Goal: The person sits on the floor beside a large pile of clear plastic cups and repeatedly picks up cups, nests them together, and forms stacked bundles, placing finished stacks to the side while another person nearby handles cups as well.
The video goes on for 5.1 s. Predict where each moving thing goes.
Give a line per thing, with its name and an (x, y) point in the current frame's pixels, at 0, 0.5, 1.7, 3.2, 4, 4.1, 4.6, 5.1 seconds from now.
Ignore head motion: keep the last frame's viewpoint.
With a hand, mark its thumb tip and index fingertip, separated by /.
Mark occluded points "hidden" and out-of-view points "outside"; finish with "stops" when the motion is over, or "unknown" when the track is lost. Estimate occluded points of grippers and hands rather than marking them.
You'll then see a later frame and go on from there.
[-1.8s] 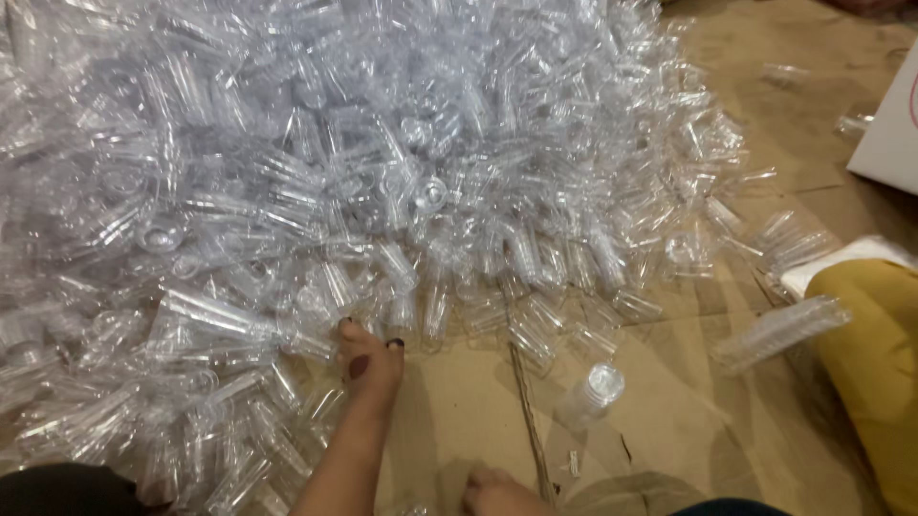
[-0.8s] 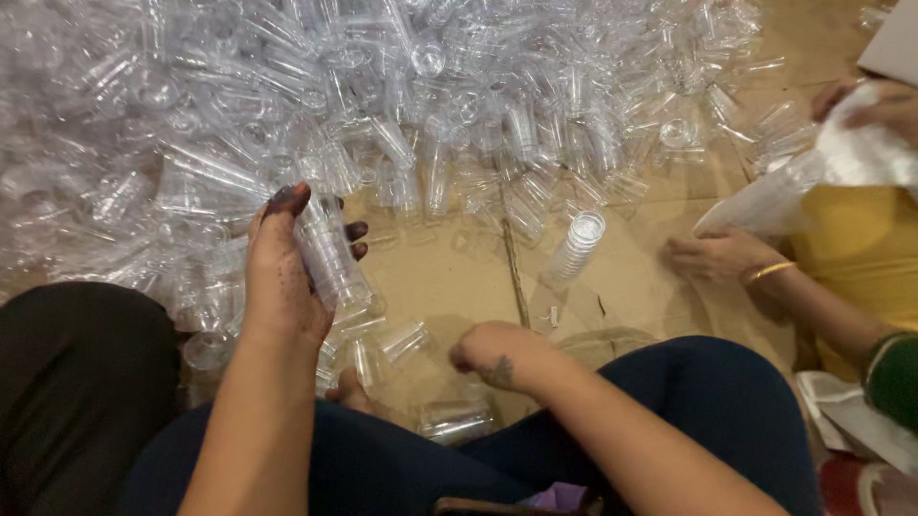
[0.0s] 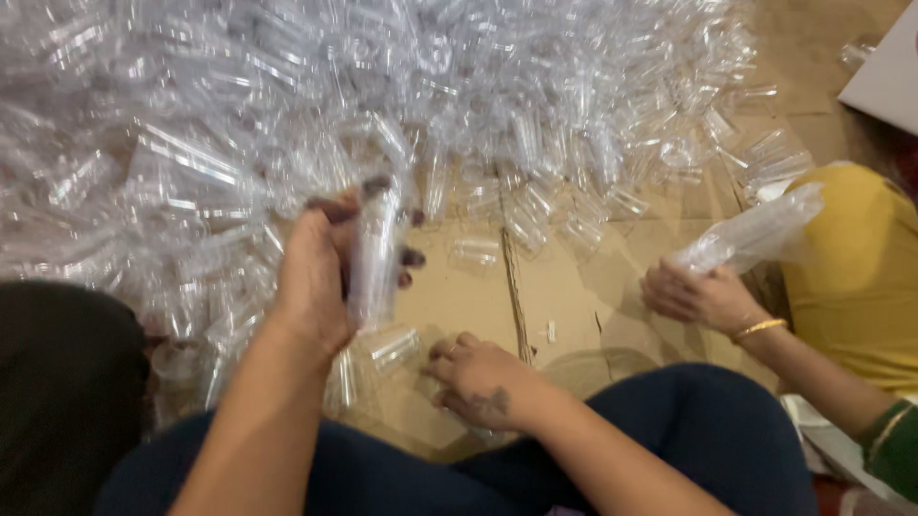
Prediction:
stack of clear plastic cups: (376, 251) (441, 269) (319, 250) (192, 171) (377, 208) (387, 212) (360, 178) (358, 194)
clear plastic cup: (475, 252) (475, 252) (475, 252) (475, 252) (477, 230) (485, 225) hidden hidden
left hand: (345, 210)/(386, 191) (413, 254)/(453, 226) (435, 242)/(439, 185) (359, 171)/(331, 143) (462, 293)/(447, 186) (466, 302)/(454, 198) (442, 267)/(432, 186) (439, 275)/(429, 198)
right hand: (436, 396)/(422, 364) (473, 314)/(506, 241) (477, 225)/(461, 226) (534, 248)/(540, 207) (520, 198)/(495, 198) (519, 193)/(502, 193) (544, 209)/(576, 203) (576, 211)/(572, 215)

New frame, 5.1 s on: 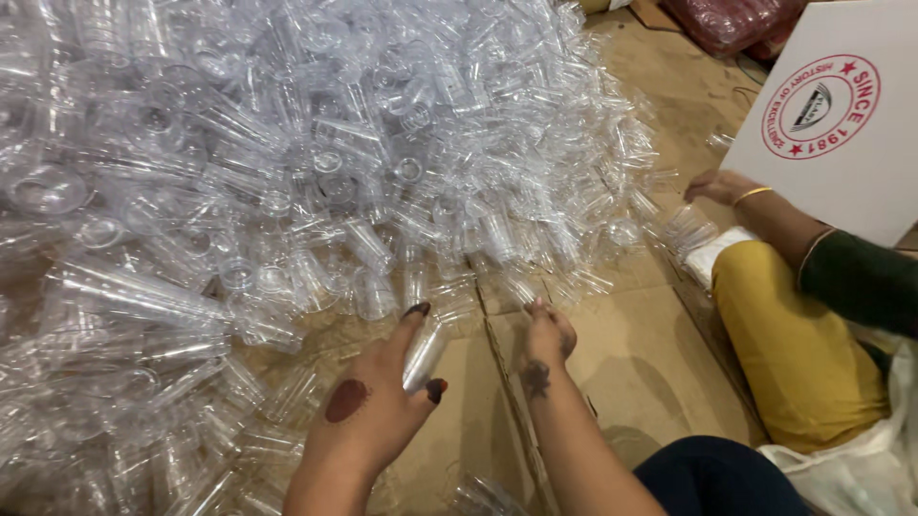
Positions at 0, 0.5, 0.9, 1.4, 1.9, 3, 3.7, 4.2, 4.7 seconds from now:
stack of clear plastic cups: (420, 361) (436, 407) (495, 410) (672, 381) (682, 379) stops
stack of clear plastic cups: hidden hidden hidden hidden hidden (470, 380) (411, 367) (391, 368) (389, 369)
left hand: (438, 388)/(415, 303) (472, 399)/(438, 311) (460, 354)/(432, 314) (432, 369)/(385, 341) (425, 366)/(389, 340) (477, 410)/(463, 361) (433, 375)/(405, 371) (416, 372)/(394, 371) (415, 373)/(390, 372)
right hand: (541, 289)/(536, 292) (481, 316)/(458, 318) (472, 425)/(490, 300) (631, 408)/(631, 392) (514, 244)/(522, 247) (504, 407)/(497, 338) (500, 398)/(498, 385) outside (493, 426)/(501, 420)

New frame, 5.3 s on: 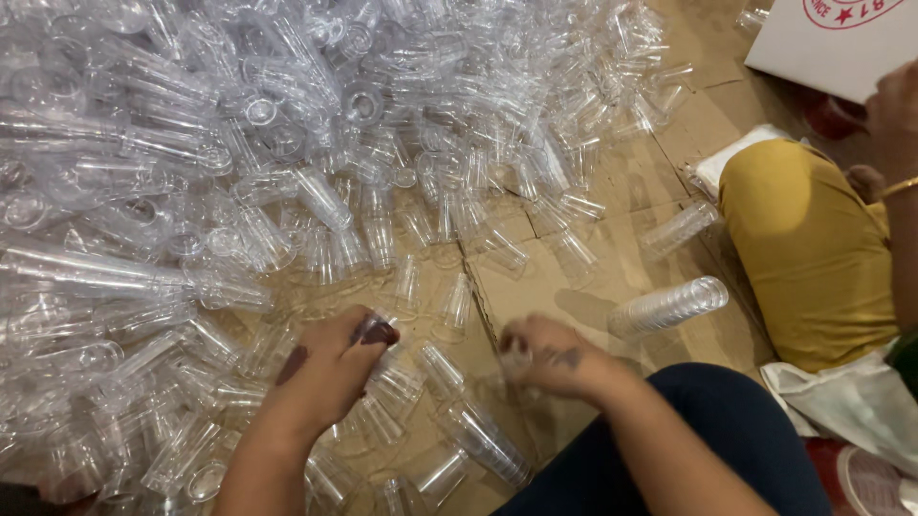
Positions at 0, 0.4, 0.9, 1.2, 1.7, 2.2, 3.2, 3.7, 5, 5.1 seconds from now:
stack of clear plastic cups: (376, 338) (400, 385) (403, 355) (381, 321) (368, 332) (377, 322) (331, 281) (303, 288) (374, 289) (369, 291)
left hand: (385, 338)/(386, 333) (394, 359)/(420, 349) (385, 332)/(394, 264) (353, 302)/(369, 262) (344, 292)/(354, 260) (353, 296)/(360, 264) (300, 258)/(293, 239) (252, 256)/(246, 229) (329, 249)/(345, 222) (328, 244)/(345, 216)
right hand: (496, 385)/(500, 348) (502, 353)/(491, 261) (437, 358)/(453, 278) (436, 479)/(401, 460) (490, 393)/(493, 355) (437, 332)/(459, 310) (363, 303)/(414, 240) (292, 309)/(363, 232) (418, 399)/(404, 343) (410, 373)/(405, 326)

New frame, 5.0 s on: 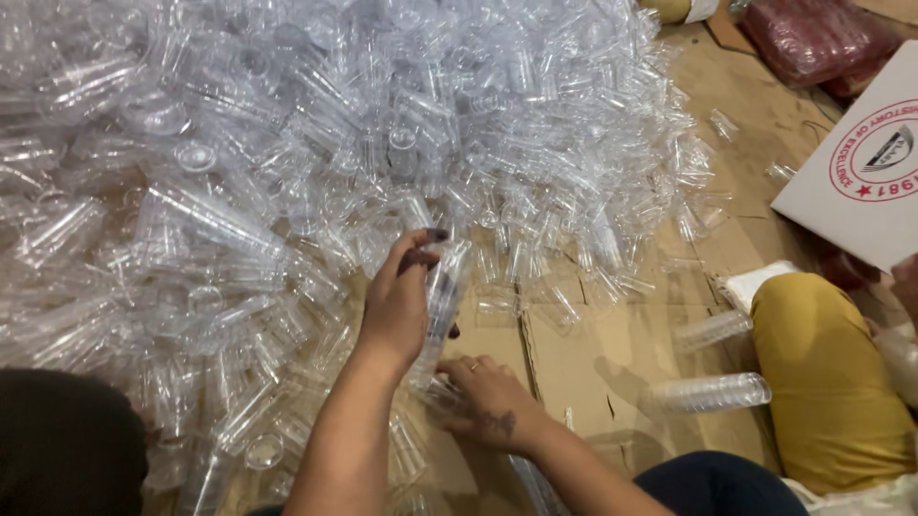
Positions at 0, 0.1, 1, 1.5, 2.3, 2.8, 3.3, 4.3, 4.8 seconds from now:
stack of clear plastic cups: (442, 308) (440, 309) (460, 324) (475, 343) (429, 337) (430, 336) (435, 339) (478, 335) (442, 360)
left hand: (417, 261)/(431, 242) (420, 256)/(436, 237) (443, 291)/(469, 267) (493, 314)/(503, 320) (445, 283)/(427, 303) (448, 281)/(431, 300) (451, 281)/(443, 313) (478, 310)/(483, 272) (492, 327)/(443, 265)
right hand: (444, 426)/(441, 368) (442, 398)/(444, 352) (537, 304)/(543, 266) (566, 315)/(561, 303) (532, 394)/(518, 392) (520, 368)/(501, 366) (495, 383)/(480, 374) (550, 233)/(535, 225) (521, 296)/(523, 265)

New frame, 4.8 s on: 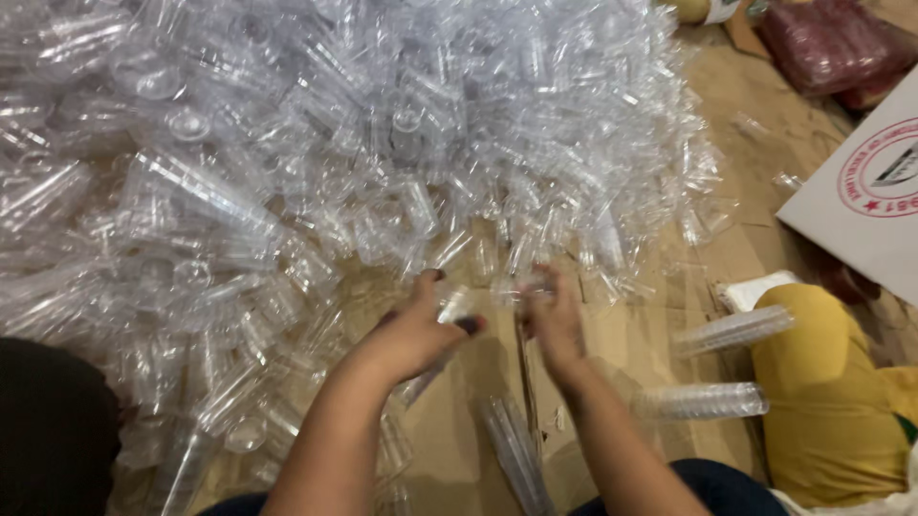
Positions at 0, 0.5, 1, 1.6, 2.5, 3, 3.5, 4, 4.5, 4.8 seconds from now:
stack of clear plastic cups: (435, 351) (413, 321) (406, 302) (432, 341) (438, 314) (405, 251) (577, 317) (660, 386) (686, 376) (686, 376)
left hand: (488, 321)/(442, 255) (449, 257)/(393, 198) (439, 249)/(372, 199) (477, 295)/(459, 239) (451, 264)/(474, 204) (323, 188)/(407, 181) (507, 321)/(488, 278) (444, 456)/(443, 389) (416, 372)/(414, 364) (387, 280)/(407, 291)
right hand: (519, 291)/(523, 260) (390, 434)/(417, 375) (412, 511)/(428, 467) (575, 295)/(536, 294) (402, 384)/(389, 357) (490, 394)/(451, 342) (557, 362)/(544, 252) (602, 418)/(604, 384) (436, 436)/(440, 390) (445, 420)/(442, 353)

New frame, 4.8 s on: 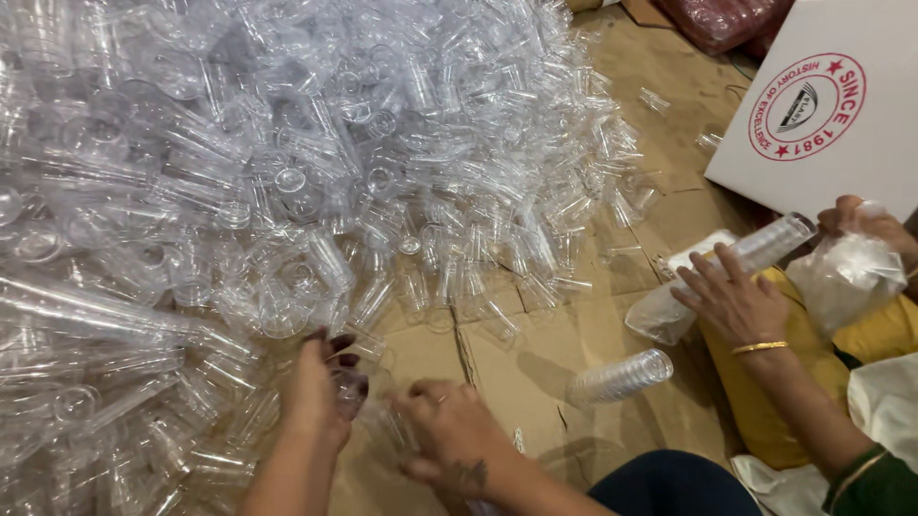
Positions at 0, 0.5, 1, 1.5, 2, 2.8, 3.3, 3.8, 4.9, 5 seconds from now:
stack of clear plastic cups: (344, 381) (404, 361) (401, 374) (402, 311) (369, 299) (341, 335) (391, 318) (357, 332) (393, 369) (390, 364)
short stack of clear plastic cups: hidden hidden (96, 312) (96, 312) (96, 312) (96, 312) (93, 313) hidden (475, 409) (479, 413)
left hand: (325, 338)/(350, 343) (396, 353)/(402, 344) (433, 372)/(397, 366) (425, 321)/(364, 279) (402, 318)/(305, 287) (255, 278)/(308, 235) (317, 271)/(346, 235) (288, 242)/(308, 226) (419, 400)/(414, 332) (418, 399)/(415, 325)
right hand: (410, 471)/(392, 401) (450, 359)/(450, 354) (463, 309)/(458, 275) (426, 286)/(420, 259) (401, 262)/(384, 256) (133, 339)/(124, 281) (124, 346)/(94, 287) (361, 336)/(363, 325) (476, 373)/(459, 350) (475, 372)/(457, 354)

